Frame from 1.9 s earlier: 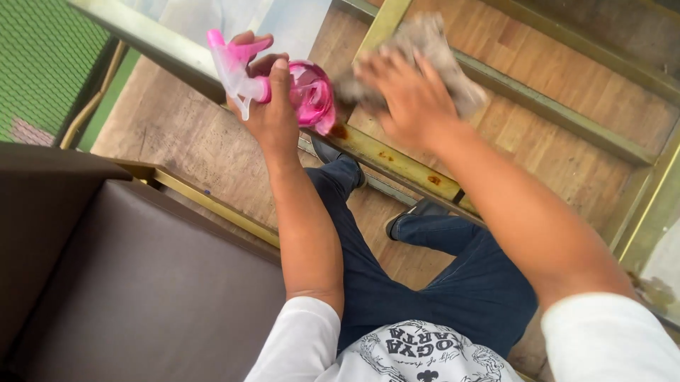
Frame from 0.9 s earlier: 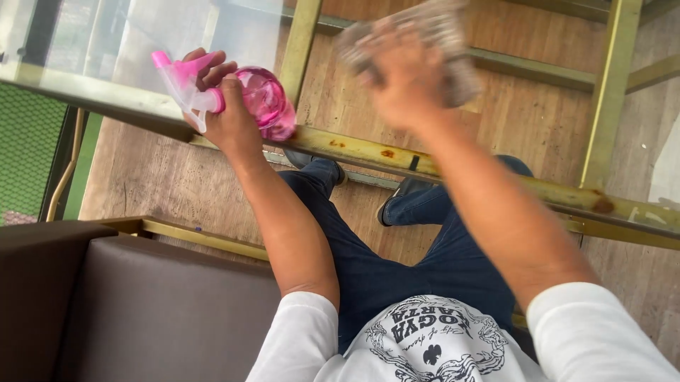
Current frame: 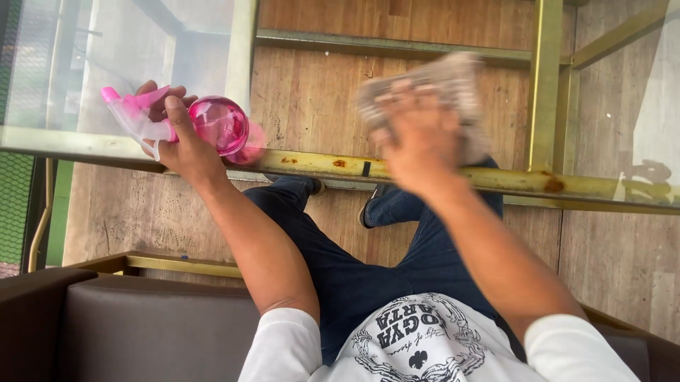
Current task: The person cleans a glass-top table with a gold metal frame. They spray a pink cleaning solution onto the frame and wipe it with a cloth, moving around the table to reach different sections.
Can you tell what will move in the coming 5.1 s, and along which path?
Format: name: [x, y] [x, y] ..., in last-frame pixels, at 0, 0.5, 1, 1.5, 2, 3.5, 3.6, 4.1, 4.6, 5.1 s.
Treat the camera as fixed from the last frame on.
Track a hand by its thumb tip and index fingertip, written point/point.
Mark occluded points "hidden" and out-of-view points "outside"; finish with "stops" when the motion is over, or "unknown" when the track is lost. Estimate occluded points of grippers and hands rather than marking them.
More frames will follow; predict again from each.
pink spray bottle: [191, 125] [203, 114] [240, 106] [230, 107] [244, 95] [172, 116] [150, 125] [80, 184] [37, 128] outside
beige cleaning cloth: [425, 106] [580, 134] [402, 134] [598, 61] [375, 9] hidden [282, 10] [388, 153] outside [190, 39]
left hand: [173, 99]/[143, 87] [193, 86]/[147, 69] [249, 81]/[214, 56] [236, 83]/[206, 59] [252, 69]/[223, 44] [165, 123]/[145, 83] [141, 128]/[122, 93] [44, 183]/[29, 165] outside outside
right hand: [382, 133]/[384, 101] [533, 147]/[549, 116] [359, 173]/[355, 138] [549, 60]/[580, 39] [331, 26]/outside unknown

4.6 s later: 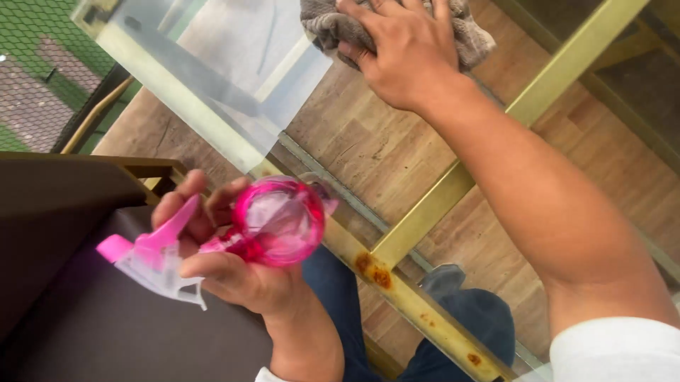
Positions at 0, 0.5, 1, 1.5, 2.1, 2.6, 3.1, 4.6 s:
pink spray bottle: [239, 233] [270, 145] [162, 247] [233, 287] [148, 225] [112, 77] [136, 56] [150, 44]
beige cleaning cloth: [398, 27] [421, 135] [420, 234] [482, 287] [394, 291] [495, 74] [358, 220] [461, 109]
left hand: [191, 273]/[177, 201] [314, 158]/[286, 44] [180, 247]/[194, 225] [259, 282]/[257, 271] [169, 223]/[184, 196] [113, 53]/[120, 17] [162, 32]/outside [176, 28]/outside
right hand: [342, 49]/[343, 6] [368, 182]/[371, 135] [371, 234]/[399, 202] [439, 267]/[478, 245] [352, 287]/[374, 256] [441, 61]/[466, 34] [302, 232]/[315, 191] [402, 103]/[430, 67]

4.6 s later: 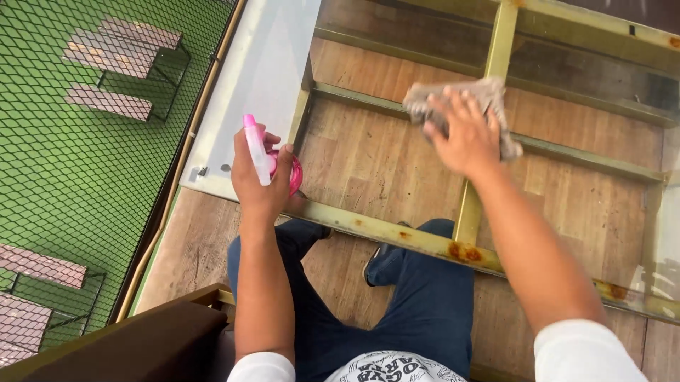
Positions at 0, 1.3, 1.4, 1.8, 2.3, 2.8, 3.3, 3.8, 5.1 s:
pink spray bottle: [273, 162] [274, 163] [275, 162] [269, 166] [277, 162] [277, 162] [301, 260] [315, 271] [267, 254]
beige cleaning cloth: [464, 117] [505, 93] [504, 96] [441, 217] [387, 105] [394, 191] [415, 211] [414, 213] [412, 216]
left hand: [287, 146]/[263, 129] [288, 146]/[263, 129] [288, 146]/[264, 129] [288, 146]/[263, 128] [293, 147]/[269, 127] [290, 147]/[266, 129] [315, 239]/[298, 222] [326, 248]/[315, 236] [262, 231]/[253, 223]
right hand: [424, 130]/[428, 103] [471, 92]/[481, 72] [466, 104]/[474, 82] [405, 248]/[401, 216] [347, 129]/[348, 104] [367, 232]/[357, 203] [388, 247]/[382, 218] stops

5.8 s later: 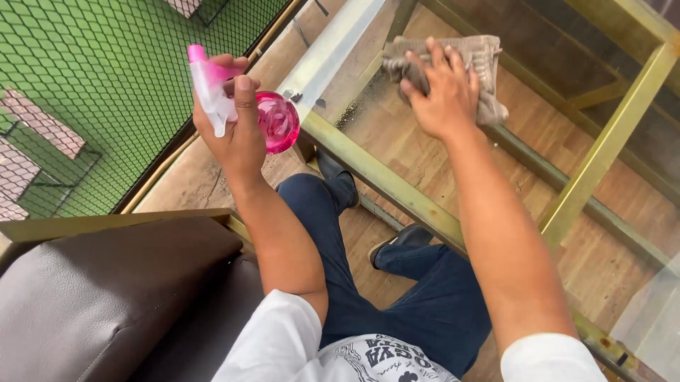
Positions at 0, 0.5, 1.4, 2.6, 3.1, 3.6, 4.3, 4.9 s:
pink spray bottle: [250, 109] [237, 124] [238, 110] [239, 110] [233, 106] [209, 118] [221, 115] [251, 112]
beige cleaning cloth: [448, 76] [432, 186] [422, 105] [372, 117] [328, 91] [357, 125] [361, 34] [436, 197]
left hand: [244, 76]/[234, 61] [229, 90]/[217, 81] [231, 77]/[224, 67] [236, 80]/[229, 70] [226, 77]/[216, 69] [195, 87]/[190, 85] [212, 84]/[197, 73] [238, 94]/[229, 68]
right hand: [402, 85]/[408, 57] [399, 221]/[391, 189] [384, 135]/[386, 101] [349, 159]/[334, 126] [294, 134]/[282, 101] [343, 178]/[319, 142] [320, 48]/[326, 21] [417, 232]/[395, 202]

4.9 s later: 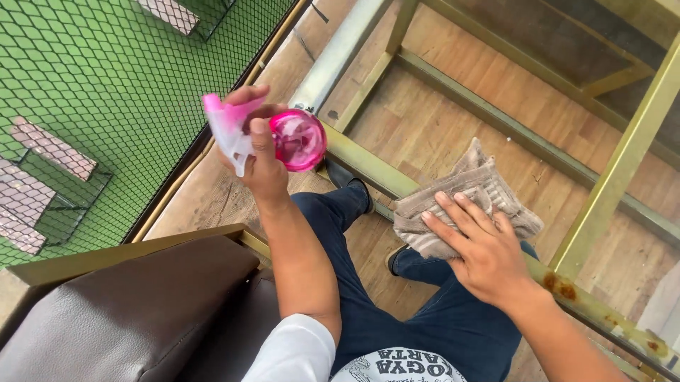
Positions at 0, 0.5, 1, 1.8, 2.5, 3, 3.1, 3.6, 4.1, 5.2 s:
pink spray bottle: [271, 136] [296, 129] [370, 173] [401, 281] [402, 253] [410, 258] [404, 253] [376, 231] [374, 244] [364, 229]
beige cleaning cloth: [465, 207] [500, 22] [536, 211] [433, 157] [577, 279] [574, 279] [575, 279] [490, 222] [469, 124] [473, 188]
left hand: [257, 119]/[245, 93] [286, 112]/[277, 86] [388, 155]/[384, 133] [423, 259]/[420, 239] [425, 236]/[418, 226] [433, 235]/[419, 237] [426, 230]/[413, 230] [396, 211]/[388, 201] [390, 228]/[386, 205] [379, 221]/[377, 198]
right hand: [447, 245]/[422, 215] [460, 22]/outside [506, 240]/[495, 202] [386, 188]/[388, 154] [530, 280]/[544, 252] [526, 280]/[543, 253] [527, 281]/[542, 254] [442, 247]/[435, 212] [426, 165]/[421, 131] [446, 227]/[426, 195]

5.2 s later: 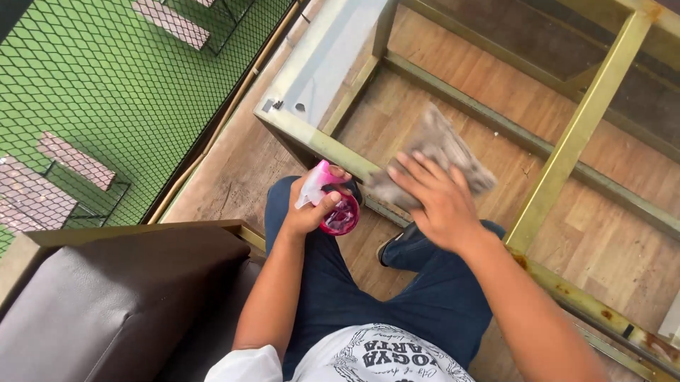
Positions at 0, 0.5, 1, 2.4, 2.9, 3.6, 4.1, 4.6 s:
pink spray bottle: [330, 202] [344, 196] [340, 198] [342, 195] [352, 198] [372, 161] [389, 153] [336, 128]
beige cleaning cloth: [431, 164] [447, 58] [443, 142] [522, 168] [560, 79] [463, 112] [436, 89] [421, 87]
left hand: [342, 194]/[343, 175] [353, 189]/[356, 172] [350, 187]/[353, 170] [343, 183]/[347, 168] [359, 186]/[363, 172] [383, 142]/[381, 126] [418, 157]/[400, 122] [357, 124]/[347, 91]
right hand: [410, 201]/[390, 172] [406, 72]/[413, 44] [413, 174]/[410, 153] [483, 174]/[492, 149] [518, 78]/[534, 56] [421, 124]/[429, 97] [404, 126]/[403, 95] [388, 116]/[386, 85]

